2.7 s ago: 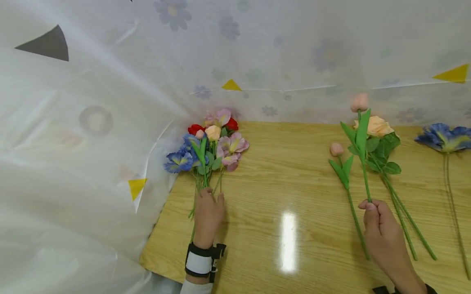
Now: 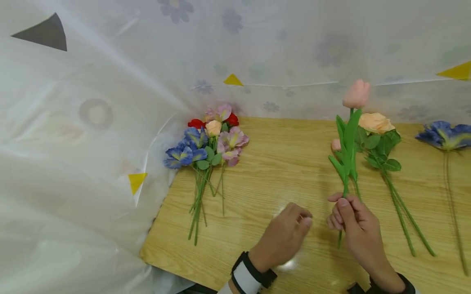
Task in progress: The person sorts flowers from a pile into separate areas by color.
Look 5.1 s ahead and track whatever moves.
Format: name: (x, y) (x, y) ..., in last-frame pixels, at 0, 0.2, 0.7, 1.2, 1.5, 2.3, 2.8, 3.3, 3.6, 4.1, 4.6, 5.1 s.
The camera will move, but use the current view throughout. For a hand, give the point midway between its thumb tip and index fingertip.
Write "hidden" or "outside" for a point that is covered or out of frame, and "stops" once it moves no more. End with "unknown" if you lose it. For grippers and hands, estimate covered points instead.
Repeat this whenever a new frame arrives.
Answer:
pink tulip: (348, 151) (362, 145) (374, 151) (371, 157) (370, 158) (360, 170) stops
pink iris: (233, 141) (233, 141) (233, 141) (235, 140) (237, 132) (230, 133) (292, 139) (319, 144) (306, 149) (308, 163) (306, 162) (301, 166)
pink iris: (231, 157) (231, 157) (231, 157) (231, 157) (231, 157) (231, 157) (231, 157) (231, 157) (231, 157) (231, 157) (231, 139) (255, 129)
left hand: (306, 217) (255, 198) (223, 207) (221, 206) (222, 203) (243, 197) (285, 211) (298, 215) (256, 191) (238, 191) (239, 192) (255, 191)
right hand: (339, 202) (361, 199) (380, 197) (381, 199) (381, 198) (358, 195) (306, 198) (302, 201) (307, 203) (313, 213) (310, 211) (303, 199)

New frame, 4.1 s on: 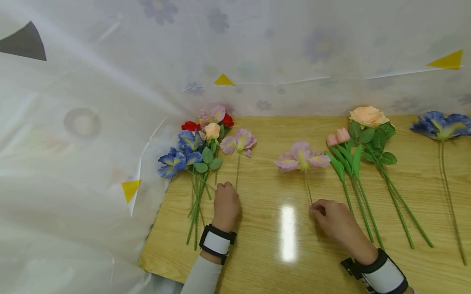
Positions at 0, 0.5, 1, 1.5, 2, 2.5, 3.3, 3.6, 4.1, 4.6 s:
pink iris: (302, 162) (302, 162) (282, 171) stops
pink iris: (239, 145) (225, 141) (248, 130) (311, 138) (326, 143) (331, 155) (316, 169) (310, 169) stops
blue iris: (172, 163) (172, 163) (172, 163) (172, 163) (172, 163) (172, 163) (177, 146) (182, 134) (262, 137) (319, 145)
left hand: (235, 192) (237, 193) (251, 192) (294, 212) (264, 193) (218, 195) (209, 186) (222, 183) (286, 204) (307, 220)
right hand: (312, 211) (309, 210) (300, 197) (295, 198) (313, 202) (321, 207) (311, 219) (307, 219) (310, 203) (304, 209)

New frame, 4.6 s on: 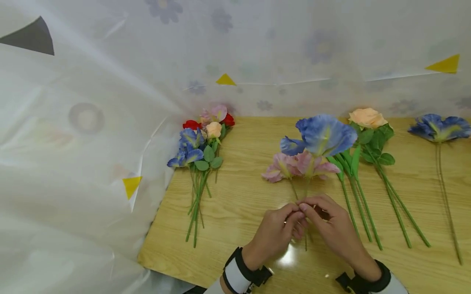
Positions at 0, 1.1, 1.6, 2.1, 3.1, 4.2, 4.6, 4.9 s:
blue iris: (320, 141) hidden (450, 160) stops
peach rose: hidden hidden hidden (200, 139) (325, 86) (392, 134) (391, 133) (389, 138)
left hand: (306, 217) (200, 194) (201, 195) (189, 189) (285, 204) (201, 203) (205, 203) (200, 197)

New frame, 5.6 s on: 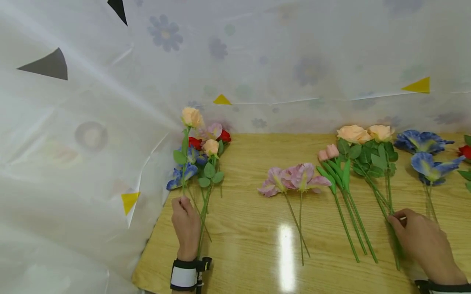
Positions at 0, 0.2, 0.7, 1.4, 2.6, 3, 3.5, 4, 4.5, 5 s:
peach rose: (185, 150) (185, 143) (229, 128) (236, 149) (390, 132) (385, 141) (382, 148) (380, 151) stops
peach rose: (210, 172) (210, 172) (210, 172) (210, 172) (205, 169) (197, 162) (179, 147) (172, 141) (170, 135) (205, 129)
left hand: (189, 199) (196, 196) (245, 194) (277, 198) (199, 213) (192, 207) (191, 196) (194, 196) (202, 193) (231, 191)
right hand: (395, 219) (389, 215) (318, 215) (295, 221) (421, 204) (421, 207) (411, 209) (403, 212) (387, 204) (337, 211)

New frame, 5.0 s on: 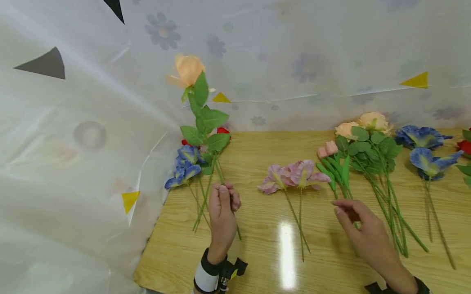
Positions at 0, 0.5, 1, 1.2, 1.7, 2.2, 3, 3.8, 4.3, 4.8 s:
peach rose: (205, 127) (222, 148) (237, 153) (260, 142) (323, 117) (370, 124) (370, 146) stops
blue iris: (183, 175) (183, 175) (183, 175) (183, 175) (183, 175) (183, 175) (182, 173) (163, 159) (165, 140) (247, 129)
left hand: (231, 189) (276, 195) (277, 198) (250, 201) (208, 209) (204, 206) (199, 211) (178, 200) (198, 195) (275, 190)
right hand: (336, 207) (294, 218) (304, 227) (317, 223) (363, 204) (397, 197) (403, 208) (402, 207) (381, 203) (336, 212)

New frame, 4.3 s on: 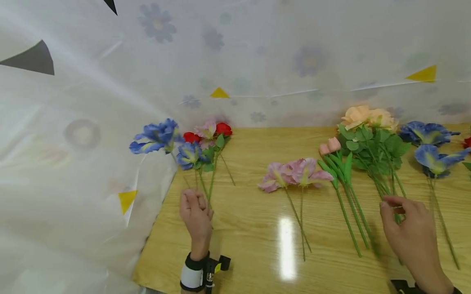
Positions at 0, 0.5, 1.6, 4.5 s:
blue iris: (158, 140) (247, 128) (267, 151) (441, 148)
blue iris: (191, 156) (191, 156) (191, 156) (193, 118)
left hand: (197, 195) (276, 190) (305, 203) (205, 190)
right hand: (385, 203) (339, 212) (324, 224) (428, 203)

